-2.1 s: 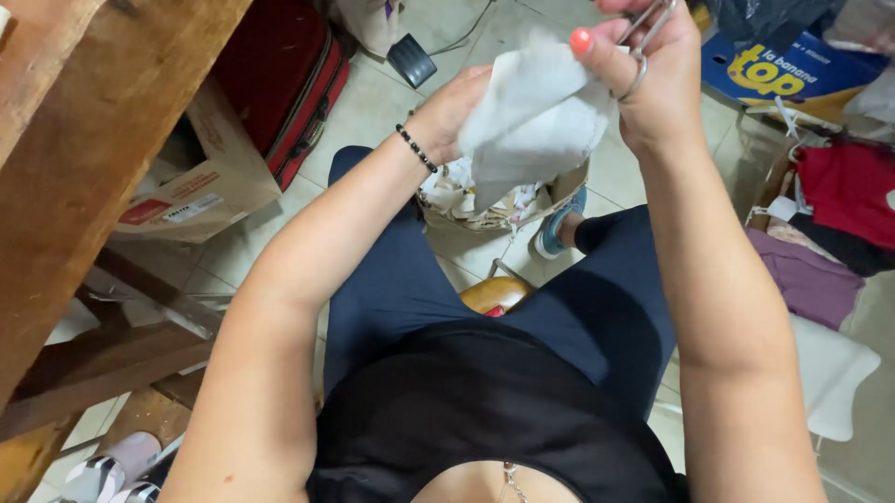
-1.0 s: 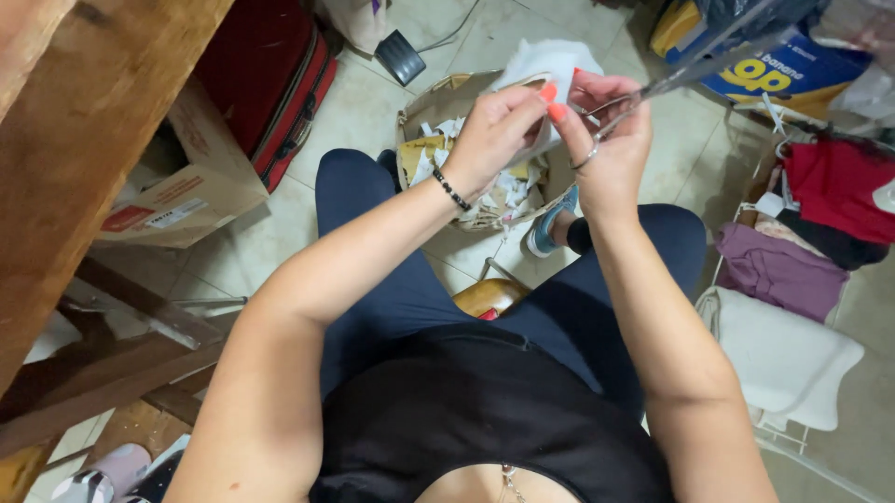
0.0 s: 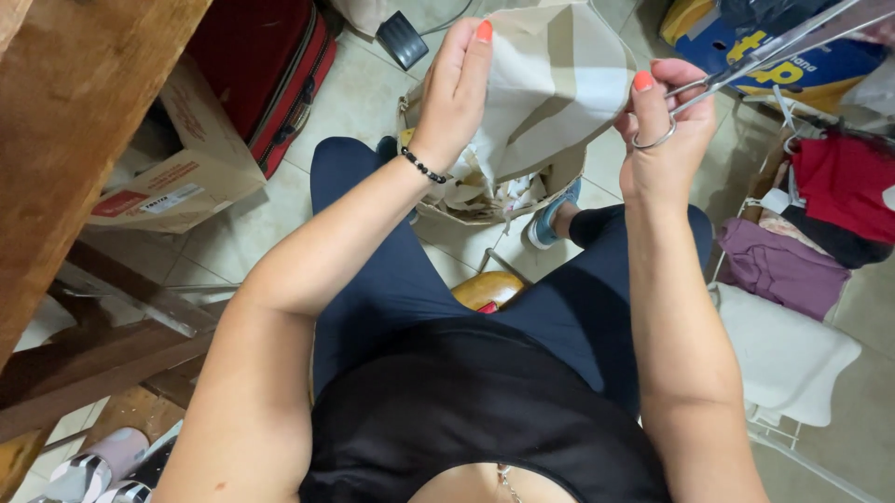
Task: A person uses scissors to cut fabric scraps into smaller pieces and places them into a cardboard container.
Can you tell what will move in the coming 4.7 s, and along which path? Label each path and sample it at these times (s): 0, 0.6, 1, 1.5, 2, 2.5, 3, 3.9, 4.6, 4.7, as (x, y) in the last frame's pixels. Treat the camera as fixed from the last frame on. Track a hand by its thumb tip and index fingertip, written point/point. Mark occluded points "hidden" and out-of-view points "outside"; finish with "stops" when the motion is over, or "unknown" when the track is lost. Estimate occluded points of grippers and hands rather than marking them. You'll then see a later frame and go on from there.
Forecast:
metal scissors: (736, 70) (742, 101) (815, 86) (755, 139) (765, 58) (818, 72) (737, 113) (686, 138) (696, 108) (690, 112)
large folded white cloth: (548, 87) (555, 76) (584, 95) (542, 106) (535, 123) (547, 113) (626, 104) hidden hidden hidden
left hand: (482, 33)/(496, 56) (536, 77)/(520, 61) (595, 104)/(612, 47) outside (494, 128)/(503, 84) (481, 134)/(523, 77) (561, 208)/(558, 178) (451, 63)/(440, 65) (466, 174)/(477, 166) (466, 173)/(477, 165)
right hand: (641, 78)/(657, 72) (602, 80)/(659, 87) (676, 106)/(722, 82) (601, 148)/(660, 153) (593, 115)/(643, 72) (613, 97)/(676, 80) (725, 29)/(804, 32) (612, 144)/(631, 161) (668, 109)/(642, 118) (663, 116)/(640, 125)

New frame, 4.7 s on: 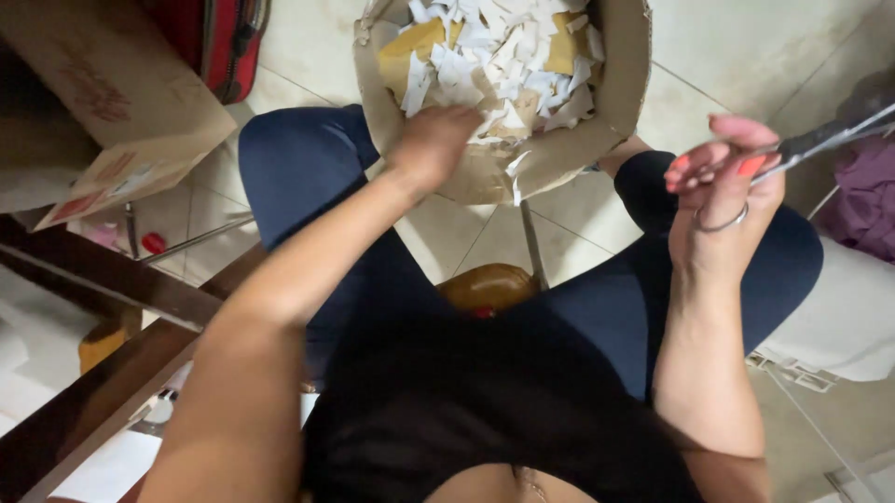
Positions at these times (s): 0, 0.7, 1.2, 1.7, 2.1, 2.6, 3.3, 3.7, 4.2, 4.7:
metal scissors: (814, 142) (595, 180) (516, 175) (586, 120) (617, 107) (633, 113) (634, 115) (627, 135) (657, 163) (546, 240)
beige fabric scrap: hidden (536, 93) (516, 139) hidden hidden hidden hidden hidden hidden hidden
white fabric strip: hidden hidden hidden hidden hidden hidden (475, 121) (499, 166) (546, 197) (523, 138)
left hand: (464, 134)/(481, 114) (512, 113)/(508, 117) (485, 158)/(489, 171) (474, 106)/(447, 125) (450, 123)/(456, 128) (483, 148)/(481, 154) (459, 127)/(472, 113) (457, 185)/(475, 180) (501, 259)/(506, 202) (488, 149)/(500, 138)
right hand: (755, 156)/(719, 128) (555, 211)/(565, 179) (491, 233)/(503, 235) (557, 181)/(559, 184) (602, 150)/(568, 167) (582, 155)/(576, 146) (578, 161)/(573, 150) (575, 182)/(572, 160) (549, 187)/(587, 169) (526, 284)/(522, 269)

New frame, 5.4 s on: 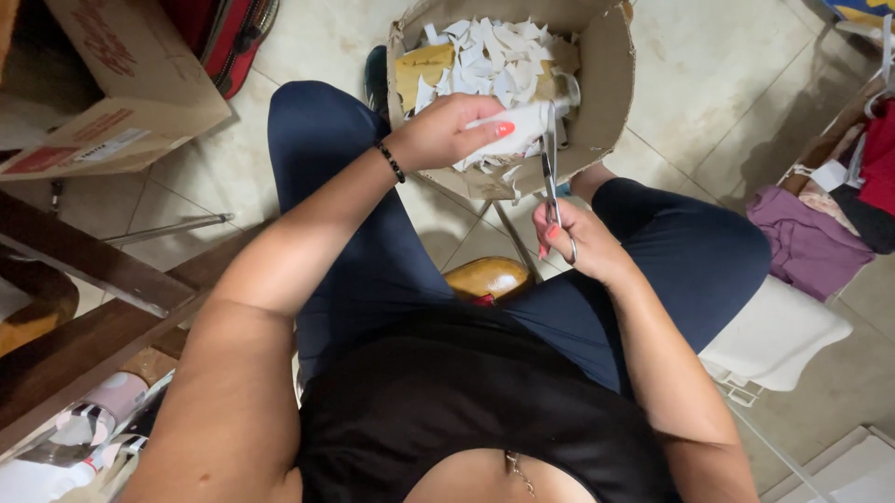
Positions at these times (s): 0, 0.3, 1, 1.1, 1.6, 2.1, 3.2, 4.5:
metal scissors: (550, 179) (552, 167) (535, 183) (544, 169) (523, 190) (547, 177) (522, 187) (583, 141)
white fabric strip: (517, 131) (509, 135) (509, 130) (501, 135) (519, 148) (499, 129) (478, 112) hidden
left hand: (505, 128)/(496, 143) (500, 132)/(509, 128) (500, 139)/(496, 141) (489, 141)/(486, 149) (517, 177)/(520, 88) (512, 123)/(510, 139) (489, 130)/(481, 86) (495, 135)/(490, 105)
right hand: (542, 225)/(548, 235) (534, 220)/(543, 230) (515, 224)/(532, 234) (523, 221)/(536, 231) (510, 241)/(532, 237) (551, 211)/(534, 236) (512, 242)/(519, 241) (560, 180)/(554, 189)

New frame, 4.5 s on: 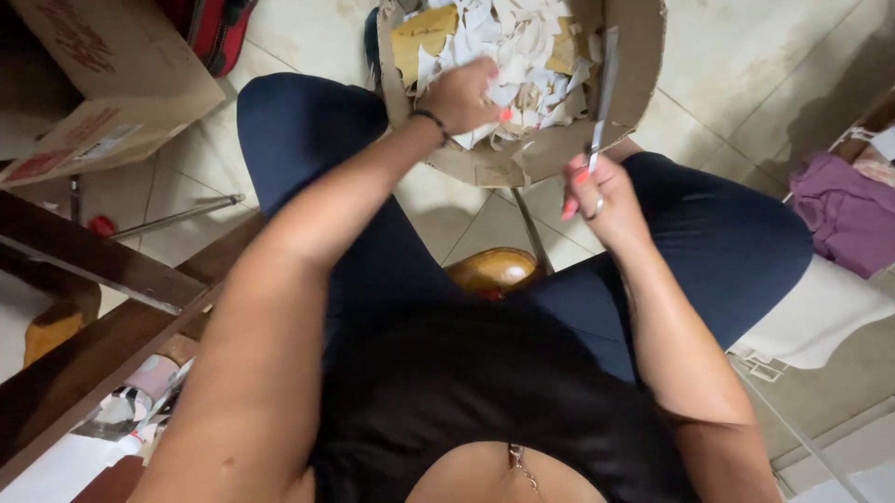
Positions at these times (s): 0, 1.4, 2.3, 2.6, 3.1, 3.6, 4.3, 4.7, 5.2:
metal scissors: (600, 123) (599, 96) (545, 141) (546, 155) (547, 144) (545, 152) (551, 142) (545, 155) (561, 147)
crumpled white fabric scrap: hidden (522, 142) (530, 95) (515, 90) (533, 124) (531, 80) (548, 105) (538, 133) (512, 109)
left hand: (503, 112)/(498, 78) (532, 162)/(522, 147) (525, 104)/(471, 95) (522, 96)/(470, 89) (526, 134)/(520, 132) (524, 75)/(526, 77) (538, 109)/(511, 120) (519, 125)/(493, 133) (523, 99)/(491, 110)
right hand: (573, 169)/(567, 177) (534, 162)/(546, 140) (521, 194)/(543, 198) (524, 203)/(543, 215) (526, 197)/(540, 201) (519, 195)/(525, 195) (527, 189)/(540, 197) (531, 206)/(544, 207) (547, 187)/(548, 201)

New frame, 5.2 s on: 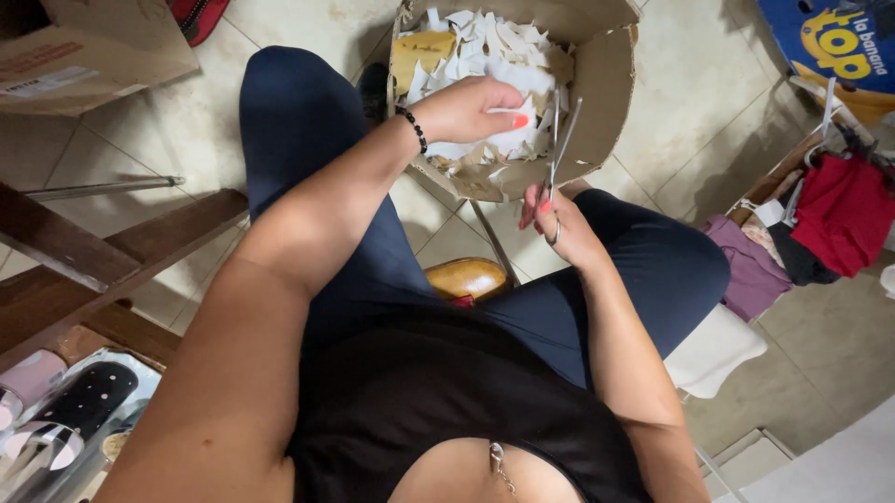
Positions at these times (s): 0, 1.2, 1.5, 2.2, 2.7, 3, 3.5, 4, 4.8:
metal scissors: (554, 165) (542, 160) (536, 166) (597, 126) (599, 130) (628, 134) (612, 141) (537, 158) (577, 142)
crumpled white fabric scrap: (512, 126) (548, 136) (520, 142) (538, 152) (547, 161) (561, 158) (558, 96) (531, 110) (530, 142)
left hand: (522, 119)/(493, 123) (534, 126)/(516, 138) (523, 123)/(499, 131) (561, 136)/(562, 149) (536, 177)/(581, 107) (556, 179)/(578, 146) (531, 88)/(524, 102) (525, 91)/(488, 102) (524, 146)/(536, 133)
right hand: (541, 197)/(532, 214) (519, 198)/(524, 214) (517, 205)/(520, 213) (538, 162)/(546, 172) (542, 160)/(558, 160) (563, 149)/(573, 159) (605, 168)/(557, 187) (512, 199)/(523, 212) (542, 172)/(539, 174)

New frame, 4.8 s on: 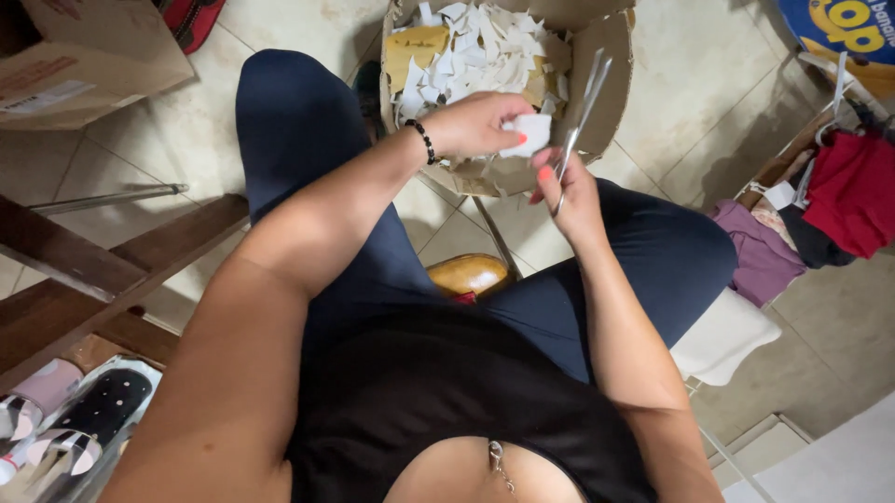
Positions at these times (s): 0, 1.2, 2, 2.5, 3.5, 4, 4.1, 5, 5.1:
metal scissors: (575, 133) (531, 157) (526, 157) (558, 147) (542, 145) (553, 147) (567, 131) (560, 140) (557, 140)
crumpled white fabric scrap: (527, 134) (518, 101) (497, 109) (518, 76) (527, 84) (534, 111) (536, 104) (539, 86) (532, 76)
left hand: (521, 139)/(533, 125) (523, 126)/(515, 99) (500, 120)/(500, 112) (526, 82)/(519, 81) (542, 86)/(528, 75) (547, 119)/(532, 134) (544, 110)/(530, 124) (544, 108)/(524, 86) (542, 101)/(522, 55)
right hand: (540, 165)/(538, 167) (511, 196)/(522, 207) (509, 209)/(529, 218) (565, 177)/(526, 201) (519, 187)/(520, 200) (558, 200)/(532, 207) (554, 190)/(544, 202) (533, 178)/(534, 187) (523, 183)/(540, 197)

